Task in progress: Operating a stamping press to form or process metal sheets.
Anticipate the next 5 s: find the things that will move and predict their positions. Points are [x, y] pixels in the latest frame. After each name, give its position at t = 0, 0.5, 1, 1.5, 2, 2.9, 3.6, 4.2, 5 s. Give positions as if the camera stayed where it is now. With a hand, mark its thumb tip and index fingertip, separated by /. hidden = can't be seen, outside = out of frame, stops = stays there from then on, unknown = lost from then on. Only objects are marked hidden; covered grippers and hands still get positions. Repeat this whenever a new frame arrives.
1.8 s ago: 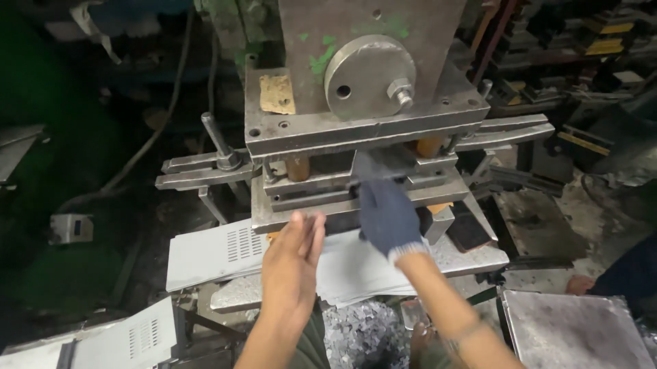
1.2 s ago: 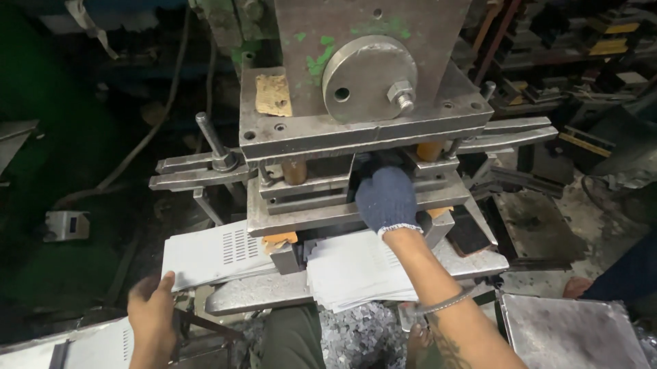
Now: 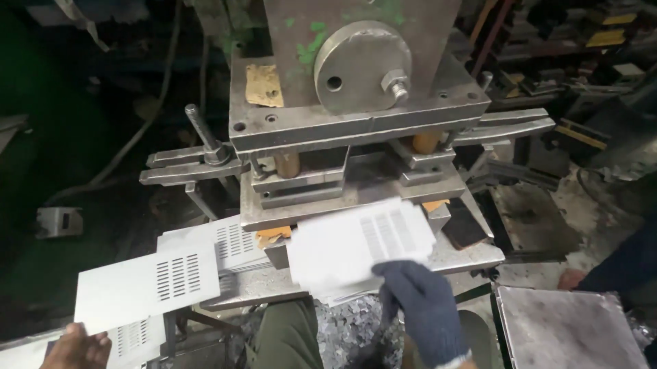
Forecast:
slotted metal sheet: [359, 242] [360, 261] [360, 261] [360, 261] [360, 261] hidden hidden hidden hidden
slotted metal sheet: [149, 286] [359, 231] hidden hidden hidden [368, 256] [361, 262] stops
slotted metal sheet: [210, 242] [210, 242] [210, 242] [210, 242] [207, 247] [169, 262] hidden hidden hidden
left hand: [77, 318]/[90, 321] [279, 253]/[296, 252] [246, 241]/[262, 236] [167, 269]/[164, 275] [162, 268]/[164, 275] [85, 288]/[102, 294] [293, 190]/[311, 190] [161, 248]/[142, 249] [159, 272]/[163, 279]
right hand: [389, 273]/[375, 275] [377, 277]/[376, 277] [365, 173]/[370, 180] [370, 175]/[376, 184] [370, 172]/[376, 180] [394, 286]/[382, 285] [372, 171]/[378, 179] [371, 171]/[376, 179] [374, 204]/[367, 193]

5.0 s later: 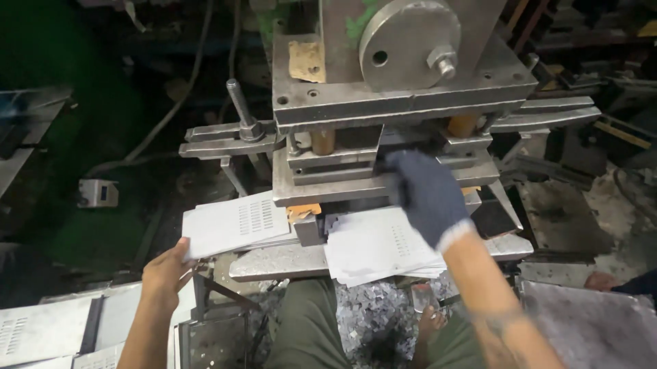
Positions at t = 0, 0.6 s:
slotted metal sheet: [236, 224] [217, 229]
left hand: [184, 241]/[187, 248] [157, 260]/[166, 265]
right hand: [400, 184]/[393, 173] [399, 164]/[400, 161]

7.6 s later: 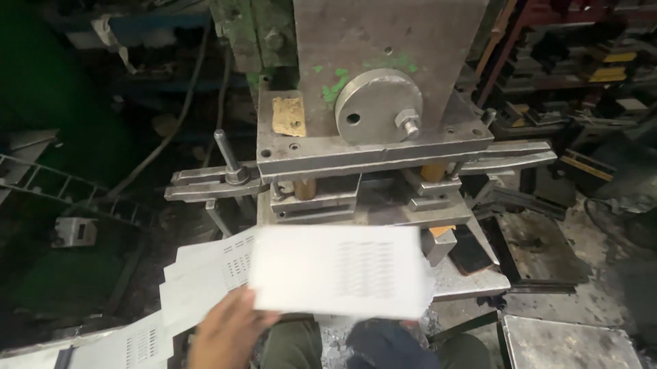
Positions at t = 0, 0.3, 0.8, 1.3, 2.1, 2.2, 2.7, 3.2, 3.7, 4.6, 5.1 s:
slotted metal sheet: [337, 271] [379, 213] hidden hidden hidden [365, 202] [372, 279] stops
slotted metal sheet: [207, 289] [207, 289] [207, 289] [207, 289] [213, 298] [199, 316] [294, 270] [390, 188] hidden hidden hidden
slotted metal sheet: hidden hidden hidden hidden [214, 265] [214, 265] [214, 265] [214, 265] [214, 265] [213, 275] [202, 283]
left hand: [246, 295]/[257, 288] [318, 238]/[332, 240] [288, 323]/[301, 318] [151, 345]/[174, 342] [162, 341]/[161, 333] [164, 340]/[166, 331] [213, 316]/[226, 309] [304, 247]/[321, 242] [163, 315]/[163, 319] [155, 319]/[161, 328] [143, 331]/[148, 336]
right hand: [350, 340]/[354, 328] [378, 256]/[378, 253] [376, 198]/[383, 207] [371, 203]/[374, 204] [377, 204]/[376, 203] [378, 223]/[369, 224] [394, 308]/[388, 312] [366, 205]/[364, 202] [378, 194]/[383, 202] [378, 224]/[370, 215] [379, 205]/[378, 201]

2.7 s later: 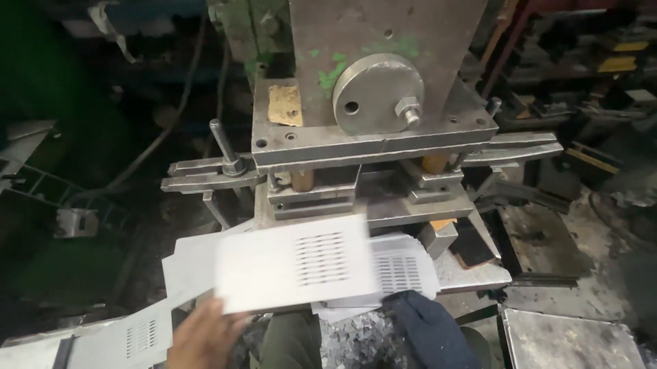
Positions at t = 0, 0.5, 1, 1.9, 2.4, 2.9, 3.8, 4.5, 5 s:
slotted metal sheet: [296, 262] [395, 180] hidden hidden hidden [377, 267] [367, 271] stops
slotted metal sheet: [195, 269] [195, 269] [195, 269] [214, 267] [204, 274] [153, 283] hidden hidden hidden
left hand: [216, 305]/[229, 299] [306, 239]/[323, 234] [166, 304]/[167, 308] [158, 308]/[165, 317] [147, 319]/[153, 324] [93, 322]/[104, 315] [277, 281]/[295, 278] [243, 329]/[253, 322] [247, 329]/[257, 322]
right hand: [396, 300]/[391, 304] [369, 197]/[368, 194] [382, 186]/[387, 194] [382, 216]/[373, 207] [382, 197]/[382, 193] [402, 289]/[388, 286] [374, 192]/[380, 199] [374, 191]/[381, 197] [385, 195]/[386, 197]

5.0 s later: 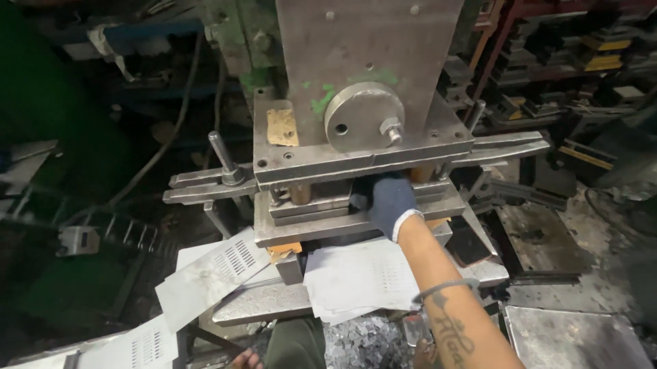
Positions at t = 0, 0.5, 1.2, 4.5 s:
slotted metal sheet: [214, 278] [214, 278] [214, 278] [365, 242]
left hand: [247, 343]/[256, 336] [263, 352]/[277, 346] [360, 322]/[360, 312] [290, 266]/[303, 269]
right hand: [376, 202]/[376, 203] [397, 299]/[383, 302] [362, 319]/[365, 290] [385, 322]/[393, 304]

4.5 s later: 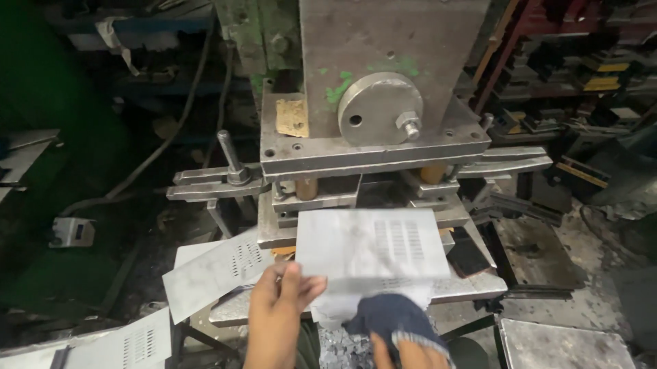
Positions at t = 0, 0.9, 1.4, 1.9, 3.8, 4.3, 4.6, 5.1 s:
slotted metal sheet: [370, 244] hidden hidden hidden [369, 276] [370, 288] stops
slotted metal sheet: [218, 274] [218, 274] [218, 274] [218, 274] hidden [336, 264] [360, 244] [387, 192]
dark blue knit glove: [390, 318] [384, 199] [382, 203] [377, 200] [394, 317] [402, 330] [396, 324] [379, 207]
left hand: [289, 267]/[301, 271] [254, 339]/[264, 334] unknown
right hand: [382, 327]/[390, 309] [376, 207]/[382, 209] [381, 207]/[385, 206] [377, 210]/[381, 210] [399, 321]/[414, 318] [386, 347]/[396, 330] [393, 343]/[393, 314] [364, 222]/[376, 222]

